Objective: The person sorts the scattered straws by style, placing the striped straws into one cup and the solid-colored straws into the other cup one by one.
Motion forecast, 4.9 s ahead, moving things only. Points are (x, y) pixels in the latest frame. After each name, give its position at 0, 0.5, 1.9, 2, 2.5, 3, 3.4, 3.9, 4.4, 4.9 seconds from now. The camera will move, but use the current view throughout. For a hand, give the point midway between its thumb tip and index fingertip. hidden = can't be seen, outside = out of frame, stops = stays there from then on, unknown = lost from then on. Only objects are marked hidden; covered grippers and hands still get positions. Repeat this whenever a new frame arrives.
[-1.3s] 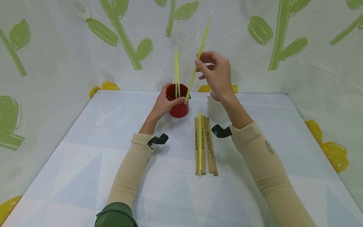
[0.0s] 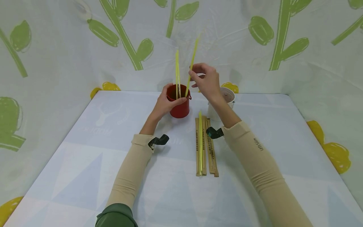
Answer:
yellow plastic straw: (191, 71) (185, 77) (182, 76) stops
right hand: (189, 69) (183, 81) (184, 80) (184, 80) (186, 86) (189, 94) (192, 100) (192, 103) (192, 110) (193, 118)

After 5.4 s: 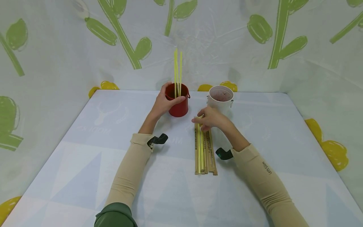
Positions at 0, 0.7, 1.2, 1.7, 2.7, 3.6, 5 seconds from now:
yellow plastic straw: (199, 143) (199, 144) (197, 144) (196, 144) (196, 144) (197, 143) (196, 125)
right hand: (194, 120) (195, 125) (195, 131) (193, 131) (191, 132) (191, 129) (193, 109)

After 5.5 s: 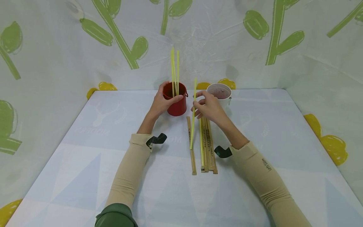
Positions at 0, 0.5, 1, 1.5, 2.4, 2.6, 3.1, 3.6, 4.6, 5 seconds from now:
yellow plastic straw: (193, 114) (195, 108) (196, 98) (194, 84) (193, 60) (192, 57) (188, 58) (183, 70) (181, 74) (180, 74)
right hand: (193, 99) (194, 96) (195, 94) (192, 83) (191, 62) (190, 58) (185, 59) (181, 73) (178, 83) (178, 81)

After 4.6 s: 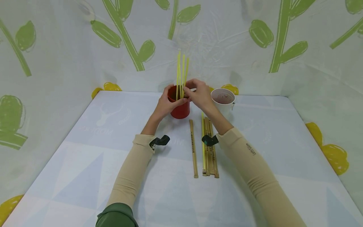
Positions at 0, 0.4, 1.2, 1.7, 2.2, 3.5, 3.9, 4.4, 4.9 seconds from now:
right hand: (183, 86) (183, 85) (187, 84) (190, 86) (191, 90) (197, 99) (197, 100) (195, 103) (195, 109)

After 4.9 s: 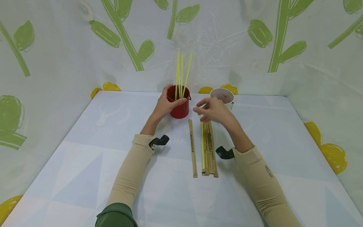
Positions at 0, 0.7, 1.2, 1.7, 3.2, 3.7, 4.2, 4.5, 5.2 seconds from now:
right hand: (194, 108) (195, 113) (196, 115) (196, 117) (195, 124) (195, 126) (194, 128) stops

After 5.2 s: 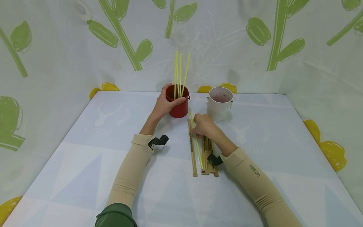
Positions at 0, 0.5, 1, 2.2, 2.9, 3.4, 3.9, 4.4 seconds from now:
yellow plastic straw: (197, 141) (197, 141) (196, 140) (198, 135) (199, 129) (198, 125) (198, 122) (197, 115)
right hand: (192, 127) (191, 128) (191, 127) (193, 121) (194, 117) (195, 112) (195, 111) (195, 107)

